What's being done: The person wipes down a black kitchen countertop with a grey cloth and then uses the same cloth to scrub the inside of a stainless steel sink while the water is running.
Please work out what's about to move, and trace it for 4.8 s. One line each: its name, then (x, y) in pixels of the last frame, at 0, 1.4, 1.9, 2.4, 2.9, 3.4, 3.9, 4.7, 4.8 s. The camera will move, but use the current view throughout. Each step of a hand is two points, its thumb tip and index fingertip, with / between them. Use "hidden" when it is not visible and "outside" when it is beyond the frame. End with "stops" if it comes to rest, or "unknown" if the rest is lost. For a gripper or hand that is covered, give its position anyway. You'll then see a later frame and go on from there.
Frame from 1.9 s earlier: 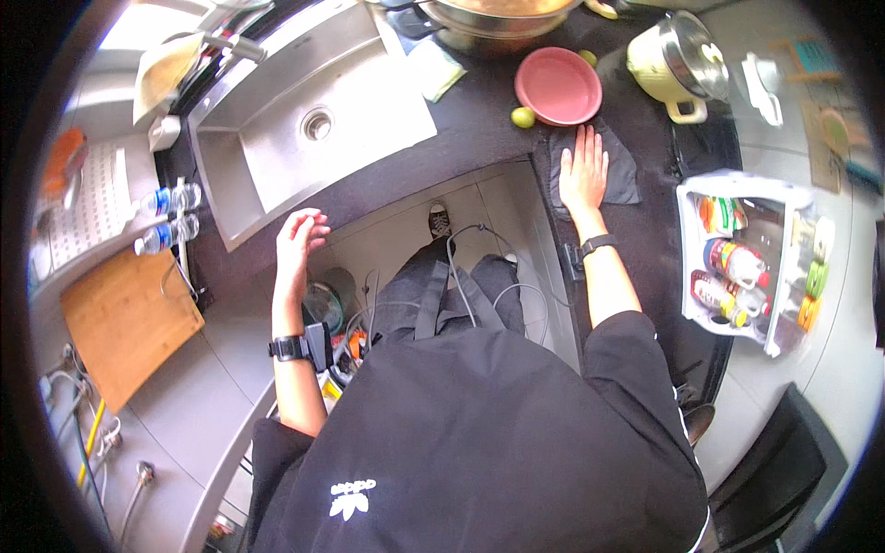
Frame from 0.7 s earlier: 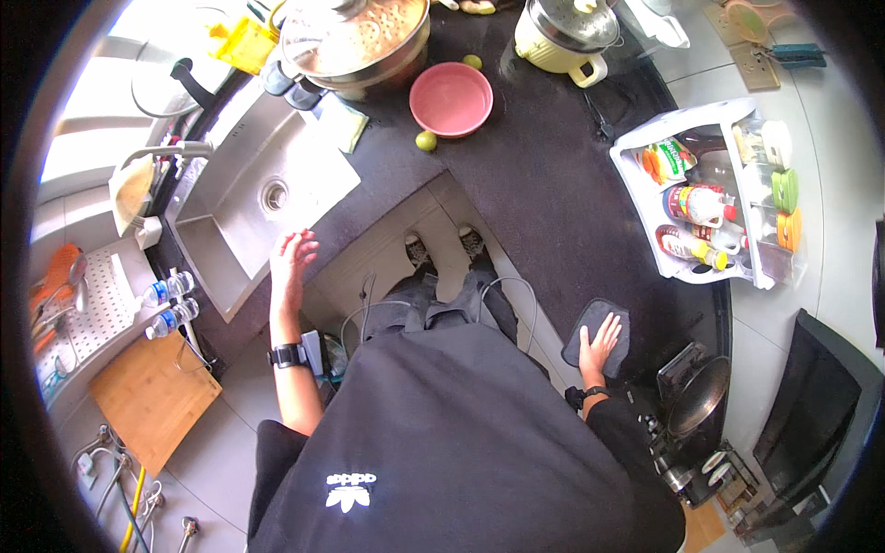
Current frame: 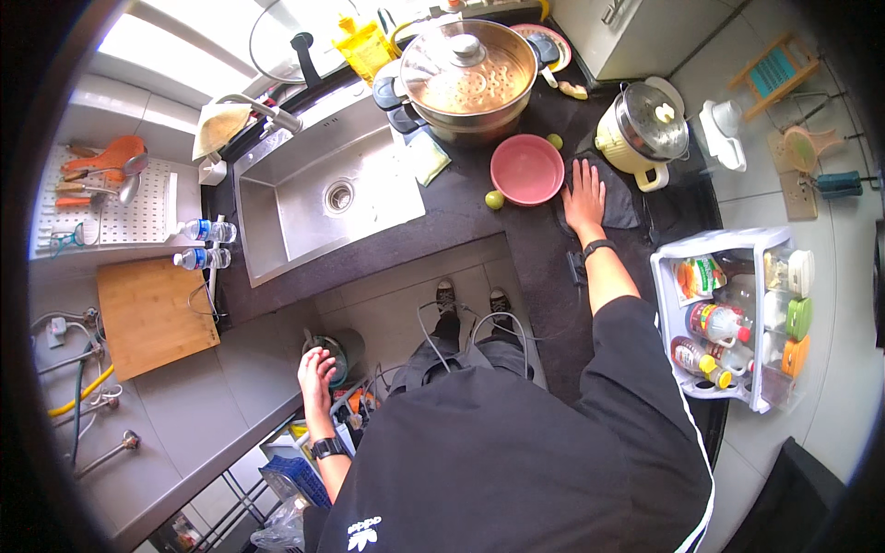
grey cloth: (600, 194) (618, 344) (556, 245) (591, 420) (595, 392) (552, 251) (584, 306) (596, 464) (610, 459)
left hand: (313, 351)/(317, 346) (355, 267)/(362, 263) (319, 367)/(324, 361) (400, 241)/(404, 242) (409, 258)/(414, 257) (338, 354)/(342, 349) (354, 298)/(360, 294) (449, 236)/(449, 236) (415, 240)/(416, 238)
right hand: (564, 186)/(576, 161) (596, 331)/(612, 313) (526, 245)/(529, 217) (578, 405)/(596, 392) (579, 379)/(596, 361) (526, 249)/(527, 223) (565, 306)/(576, 281) (603, 451)/(620, 455) (621, 443)/(637, 446)

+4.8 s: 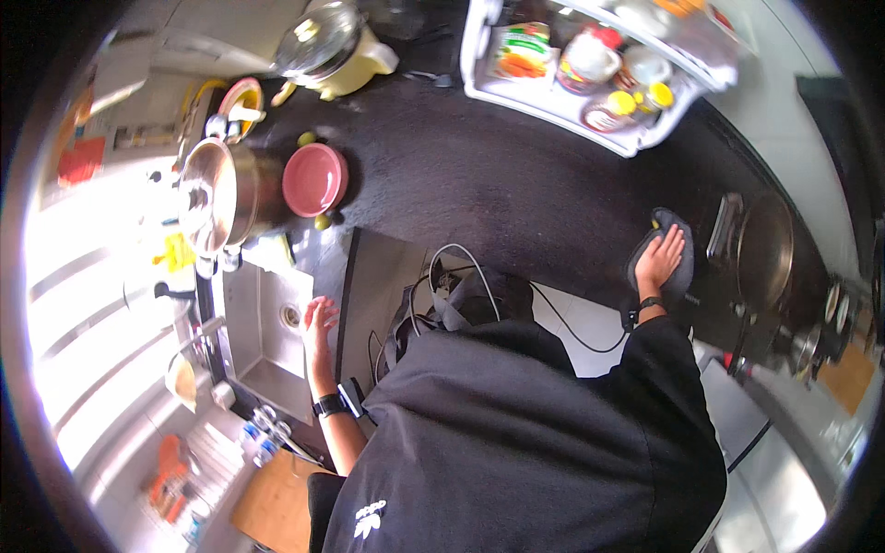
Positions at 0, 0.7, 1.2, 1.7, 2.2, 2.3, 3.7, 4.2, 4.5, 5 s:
grey cloth: (664, 257) (460, 183) (600, 235) (632, 270) (575, 180) (579, 187) (598, 234) (471, 146) (418, 186) (395, 200)
left hand: (322, 303)/(326, 299) (343, 339)/(347, 334) (329, 279)/(334, 276) (316, 280)/(320, 275) (336, 309)/(341, 303) (340, 302)/(345, 298) (339, 299)/(344, 295) (381, 384)/(383, 377) (416, 408)/(416, 401) (417, 438)/(418, 432)
right hand: (657, 235)/(674, 223) (423, 200)/(417, 172) (579, 228)/(593, 205) (623, 252)/(646, 246) (547, 172)/(564, 147) (557, 181)/(572, 155) (575, 223)/(594, 202) (444, 157)/(437, 129) (408, 210)/(384, 195) (392, 216)/(371, 211)

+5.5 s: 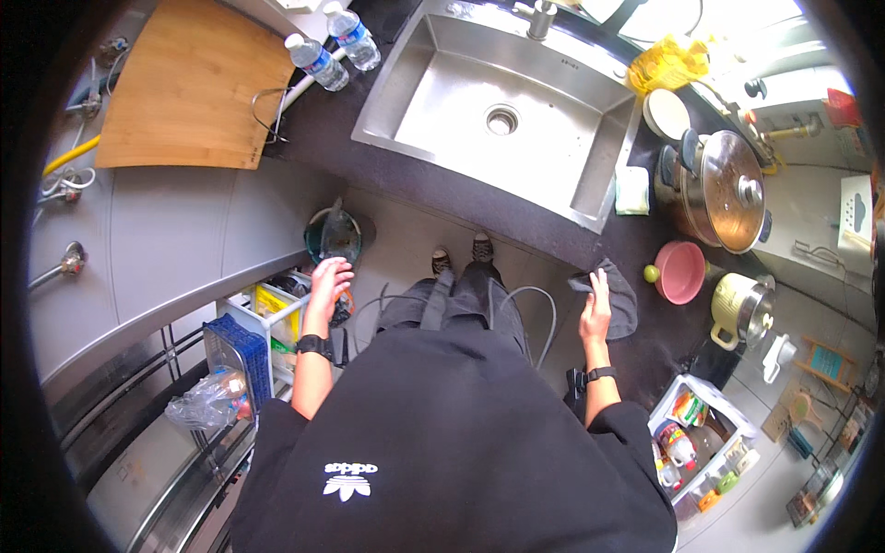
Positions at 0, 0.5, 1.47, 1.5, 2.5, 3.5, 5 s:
grey cloth: (606, 297) (517, 217) (392, 159) (408, 165) (445, 176) (450, 167) (516, 191)
left hand: (335, 261)/(342, 258) (328, 267)/(335, 264) (284, 269)/(290, 267) (285, 264)/(292, 262) (301, 255)/(307, 252) (295, 117)/(300, 112) (368, 137)/(373, 103)
right hand: (590, 293)/(593, 272) (496, 238)/(483, 206) (360, 187)/(363, 144) (374, 190)/(379, 147) (431, 210)/(418, 175) (445, 198)/(451, 161) (520, 184)/(528, 172)

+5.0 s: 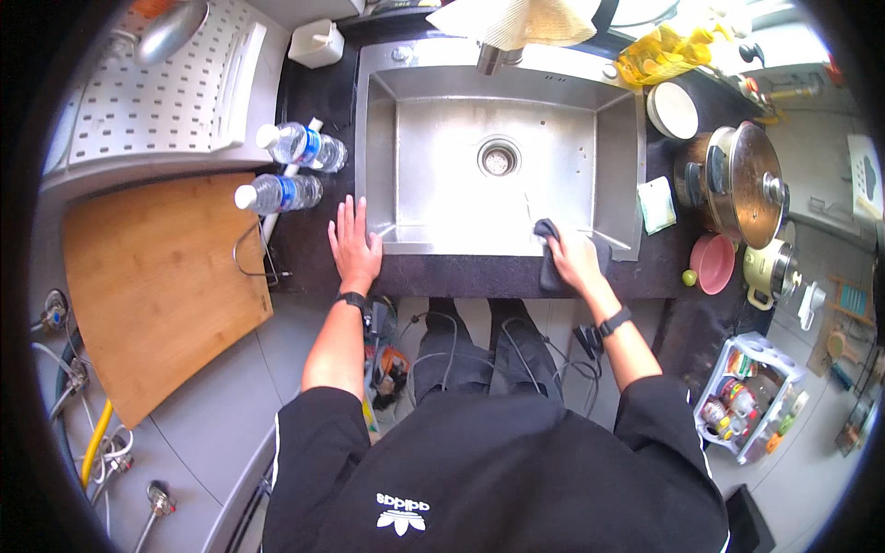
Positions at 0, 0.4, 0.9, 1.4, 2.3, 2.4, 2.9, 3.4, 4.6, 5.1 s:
grey cloth: (550, 253) (469, 128) (436, 140) (439, 130) (447, 133) (491, 122) (569, 175) (569, 175) (569, 175) (576, 175)
steel faucet: (498, 55) (498, 55) (498, 55) (498, 55) (498, 55) (498, 55) (498, 55) (496, 28) stops
right hand: (547, 234)/(550, 217) (470, 152)/(464, 127) (435, 166)/(420, 137) (438, 155)/(422, 132) (450, 152)/(430, 135) (488, 142)/(472, 121) (577, 158)/(578, 148) (490, 54)/(498, 58) (530, 111)/(541, 107) (573, 188)/(590, 170)

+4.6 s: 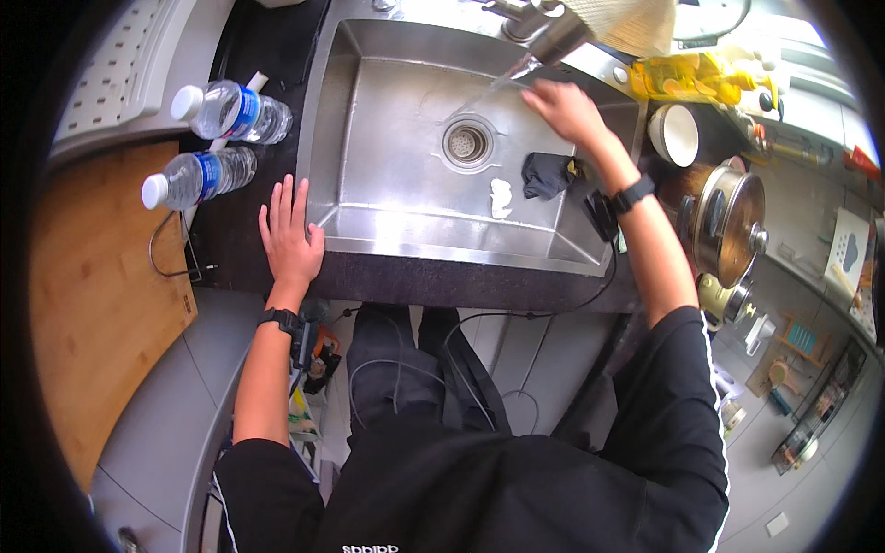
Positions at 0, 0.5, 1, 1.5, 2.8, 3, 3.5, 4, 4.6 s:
grey cloth: (548, 174) (547, 172) (527, 104) (370, 146) (490, 97) (458, 88) (556, 194) (549, 202) (549, 202)
left hand: (309, 224)/(305, 179) (308, 226)/(305, 180) (311, 227)/(308, 181) (310, 228)/(306, 183) (306, 231)/(303, 185) (304, 231)/(300, 186) (309, 228)/(305, 185) (312, 226)/(309, 182) (358, 226)/(351, 197)
right hand: (524, 99)/(535, 97) (540, 185)/(561, 168) (514, 118)/(535, 96) (376, 172)/(366, 141) (478, 123)/(492, 94) (457, 115)/(459, 86) (552, 202)/(558, 179) (510, 211)/(500, 190) (516, 210)/(513, 180)

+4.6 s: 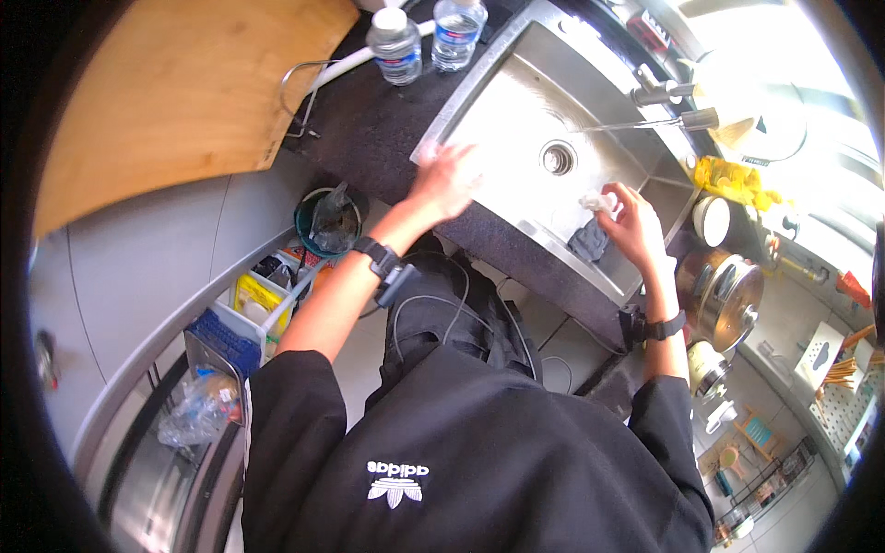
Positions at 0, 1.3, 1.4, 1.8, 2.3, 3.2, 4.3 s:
grey cloth: (590, 239) (590, 239) (590, 239) (590, 239) (588, 244) (577, 181) (497, 164)
left hand: (474, 173)/(477, 149) (322, 266)/(321, 262) (324, 269)/(329, 270) (381, 172)/(383, 160) (429, 153)/(448, 120) (425, 158)/(445, 125) (427, 163)/(447, 127)
right hand: (599, 217)/(604, 197) (605, 228)/(610, 214) (606, 231)/(610, 219) (597, 239)/(603, 231) (581, 257)/(598, 227) (564, 205)/(569, 174) (499, 196)/(478, 168)

